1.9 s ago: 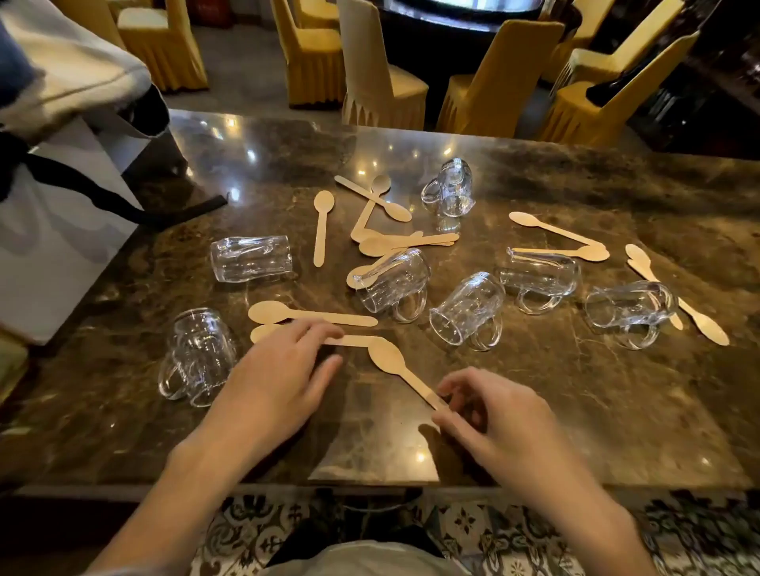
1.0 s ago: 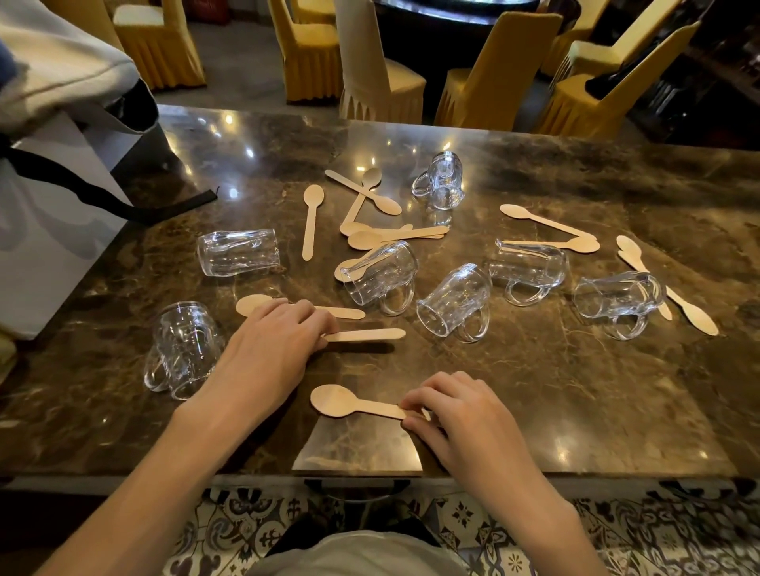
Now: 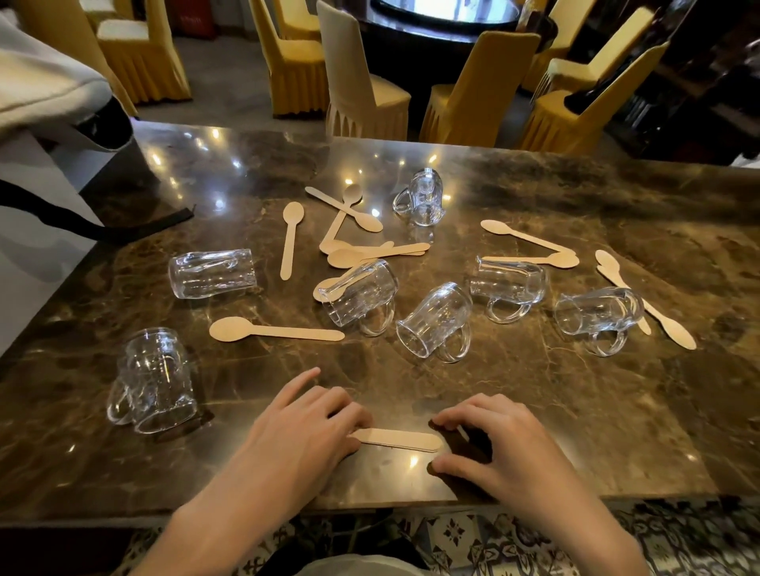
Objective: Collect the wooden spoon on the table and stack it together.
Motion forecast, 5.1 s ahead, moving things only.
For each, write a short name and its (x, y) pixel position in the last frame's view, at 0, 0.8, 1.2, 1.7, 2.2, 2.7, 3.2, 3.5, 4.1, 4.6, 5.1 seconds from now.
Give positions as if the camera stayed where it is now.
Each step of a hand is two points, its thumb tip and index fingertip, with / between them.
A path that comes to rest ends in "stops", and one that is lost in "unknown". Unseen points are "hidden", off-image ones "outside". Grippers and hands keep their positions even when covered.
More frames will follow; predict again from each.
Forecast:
wooden spoon: (277, 331) (280, 330) (288, 333) (373, 397) (367, 427) (352, 426) stops
wooden spoon: (531, 259) (523, 259) (516, 259) (485, 217) (405, 345) (365, 423) (386, 423) stops
wooden spoon: (290, 240) (290, 240) (290, 240) (290, 240) (290, 240) (290, 240) (290, 240) (289, 239) (290, 232) (303, 194) (322, 205)
wooden spoon: (527, 236) (527, 236) (527, 236) (527, 236) (527, 236) (527, 236) (527, 236) (529, 230) (522, 238) (512, 220) (479, 227)
left hand: (361, 453)/(370, 432) (272, 342)/(285, 326) (282, 336)/(291, 332) (367, 391)/(376, 401) (368, 450)/(376, 438) (298, 324)/(300, 321) (300, 226)/(281, 226) (299, 229)/(275, 233) (293, 225)/(282, 239) (311, 191)/(297, 194) (330, 217)/(317, 206)
right hand: (431, 458)/(424, 413) (518, 261)/(511, 251) (516, 260)/(510, 256) (494, 222)/(489, 214) (403, 356)/(390, 339) (361, 412)/(352, 398) (407, 367)/(401, 347) (517, 231)/(518, 221) (521, 238)/(520, 235) (513, 220)/(513, 214) (481, 233)/(480, 223)

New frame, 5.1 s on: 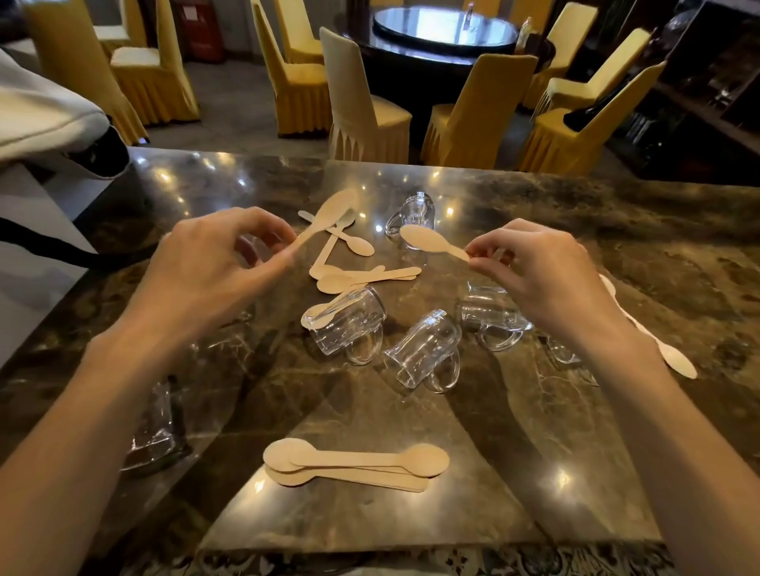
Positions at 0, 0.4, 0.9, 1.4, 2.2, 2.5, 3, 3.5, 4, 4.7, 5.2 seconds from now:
wooden spoon: (304, 236) (298, 307) (323, 413) (340, 440) (327, 440) stops
wooden spoon: (465, 255) (380, 375) (351, 455) (366, 446) (366, 446) (366, 446) (366, 446) (366, 446) (366, 446) hidden hidden
wooden spoon: (368, 277) (368, 277) (368, 277) (368, 277) (368, 277) (378, 274) (380, 272) (389, 253) (390, 248) (357, 414) (354, 439)
wooden spoon: (647, 335) (647, 335) (647, 335) (647, 335) (647, 335) (647, 335) (645, 334) (643, 333) (571, 223) (417, 306) (361, 361)
left hand: (309, 250)/(299, 237) (292, 332)/(294, 306) (316, 429)/(322, 413) (345, 445)/(352, 431) (383, 255)/(377, 246) (388, 278)/(383, 265) (389, 274)/(386, 266) (397, 254)/(395, 249) (396, 255)/(398, 242) (364, 426)/(378, 407) (358, 456)/(374, 424)
right hand: (467, 262)/(467, 250) (388, 382)/(384, 365) (349, 446)/(341, 428) (439, 424)/(431, 396) (598, 275)/(600, 271) (562, 272)/(566, 266) (588, 284)/(598, 281) (612, 288)/(617, 282) (564, 229)/(561, 207) (418, 318)/(400, 288) (367, 365)/(346, 340)

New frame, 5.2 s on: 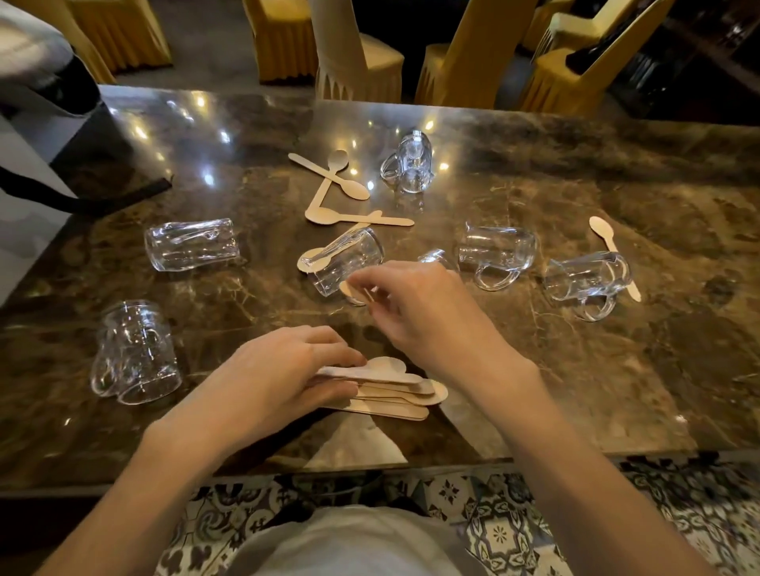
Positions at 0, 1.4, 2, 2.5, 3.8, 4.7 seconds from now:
wooden spoon: (356, 374) (355, 347) stops
wooden spoon: (362, 295) (385, 364) (385, 364) (385, 364) (385, 364) hidden
wooden spoon: (359, 219) (358, 218) (356, 218) (365, 166) (375, 360) (360, 359)
wooden spoon: (340, 243) (344, 235) (335, 235) (315, 189) (361, 329) (362, 360)
left hand: (362, 385)/(376, 358) (346, 235)/(341, 228) (344, 229)/(338, 228) (321, 187)/(312, 182) (356, 332)/(362, 317) (323, 191)/(320, 189)
right hand: (368, 300)/(345, 277) (385, 214)/(384, 203) (386, 219)/(382, 213) (405, 186)/(406, 175) (414, 350)/(406, 329) (384, 205)/(389, 196)

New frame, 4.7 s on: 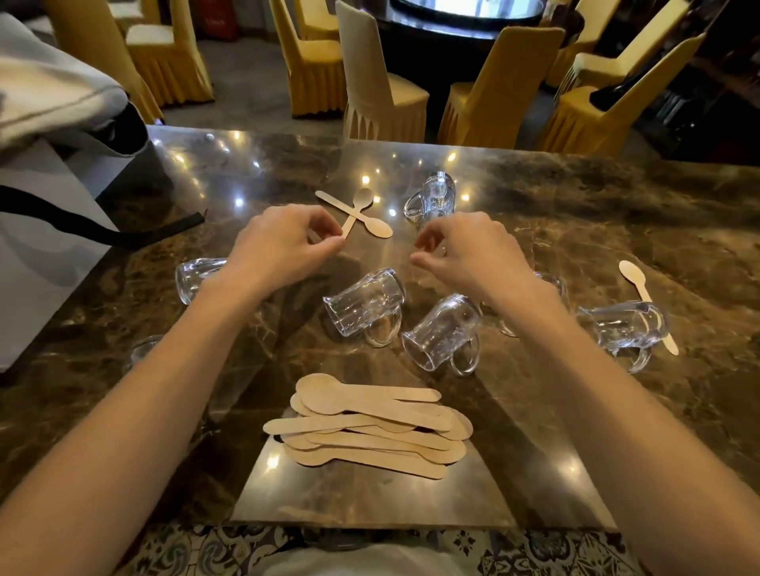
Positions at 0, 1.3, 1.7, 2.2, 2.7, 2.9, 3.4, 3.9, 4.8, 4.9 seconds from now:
wooden spoon: (353, 217) (356, 220) (359, 222) (351, 228) (322, 256) (342, 295) (379, 372) (383, 393) (378, 389) (378, 389)
wooden spoon: (355, 214) (354, 211) (365, 203) (372, 216) (357, 345) (368, 381) (380, 409) (398, 412) hidden hidden
left hand: (348, 236)/(344, 233) (350, 220)/(343, 223) (351, 228)/(345, 230) (339, 240)/(332, 242) (303, 279)/(303, 270) (320, 318)/(321, 307) (354, 391)/(358, 378) (367, 403)/(369, 389) (491, 383)/(491, 362) (503, 401)/(489, 371)
right hand: (406, 251)/(411, 241) (369, 224)/(378, 220) (388, 218)/(394, 216) (406, 254)/(409, 230) (399, 372)/(389, 335) (408, 404)/(399, 366) (411, 425)/(402, 387) (435, 432)/(429, 394) (665, 331)/(660, 326) (699, 319)/(691, 320)

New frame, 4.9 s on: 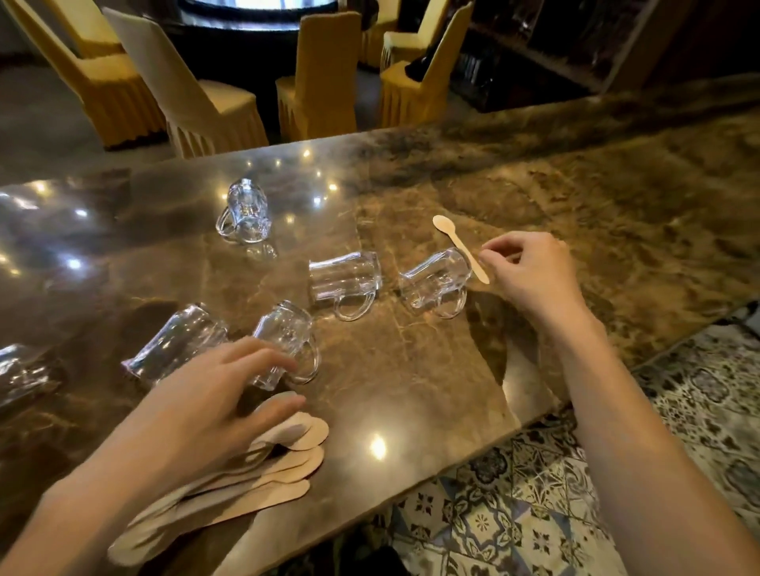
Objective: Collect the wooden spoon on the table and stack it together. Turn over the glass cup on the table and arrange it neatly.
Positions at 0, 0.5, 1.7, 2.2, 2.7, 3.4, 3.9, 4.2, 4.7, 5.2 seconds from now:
wooden spoon: (461, 247) (460, 245) (201, 433) (209, 452) (200, 460) (206, 463) stops
clear glass cup with handle: (278, 341) (278, 341) (278, 341) (278, 341) (278, 341) (278, 341) (269, 342) (255, 350) (262, 344) (251, 354)
left hand: (310, 398)/(309, 368) (371, 488)/(373, 457) (386, 485)/(385, 451) (383, 482)/(380, 458) (374, 496)/(389, 458) outside outside outside outside outside
right hand: (480, 249)/(478, 250) (472, 266)/(479, 265) (266, 418)/(266, 406) (252, 447)/(253, 442) (235, 427)/(241, 423) (261, 345)/(297, 302) (227, 357)/(282, 299) (217, 361)/(275, 309) (228, 351)/(280, 308) (212, 362)/(252, 299)

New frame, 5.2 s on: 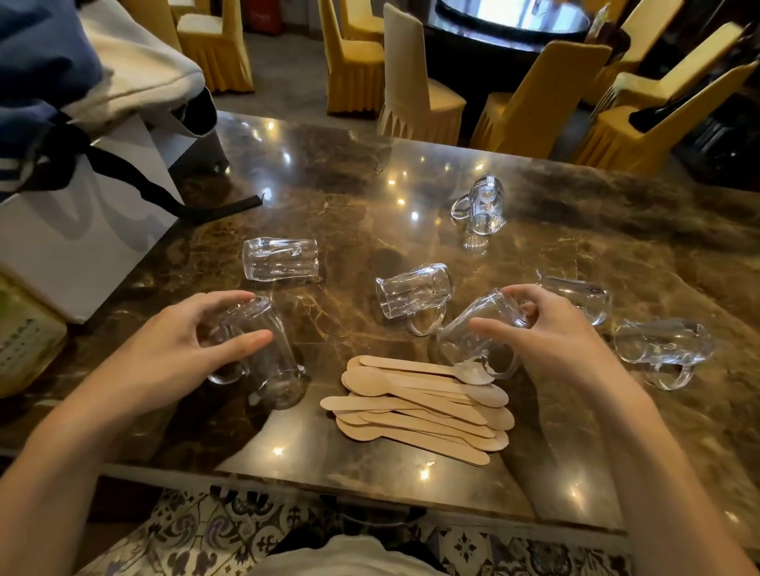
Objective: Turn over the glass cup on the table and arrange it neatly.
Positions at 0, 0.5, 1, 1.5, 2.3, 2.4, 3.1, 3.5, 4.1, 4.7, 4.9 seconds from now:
clear glass cup with handle: (264, 350) (367, 210) (394, 195) (392, 210) stops
clear glass cup with handle: (481, 329) (499, 224) (466, 200) (443, 218) stops
clear glass cup with handle: (281, 259) (281, 259) (281, 259) (281, 259) (281, 259) (281, 259) (282, 260) (284, 264) (299, 236) (325, 194) (322, 194)
clear glass cup with handle: (414, 291) (414, 291) (414, 291) (414, 291) (414, 291) (414, 291) (415, 290) (415, 292) (473, 253) (512, 225) (503, 231)
left hand: (261, 337)/(260, 287) (404, 199)/(366, 145) (428, 188)/(384, 154) (421, 202)/(382, 171) (418, 214)/(380, 168) (411, 206)/(371, 160) (264, 233)/(263, 255) (265, 253)/(264, 251) (299, 230)/(291, 191) (335, 190)/(333, 153) (332, 192)/(332, 155)
right hand: (465, 321)/(495, 285) (469, 217)/(513, 169) (443, 190)/(474, 162) (420, 211)/(449, 187) (415, 218)/(455, 182) (423, 209)/(464, 174) (428, 296)/(433, 262) (430, 301)/(430, 268) (468, 253)/(493, 212) (485, 221)/(528, 190) (475, 228)/(518, 200)

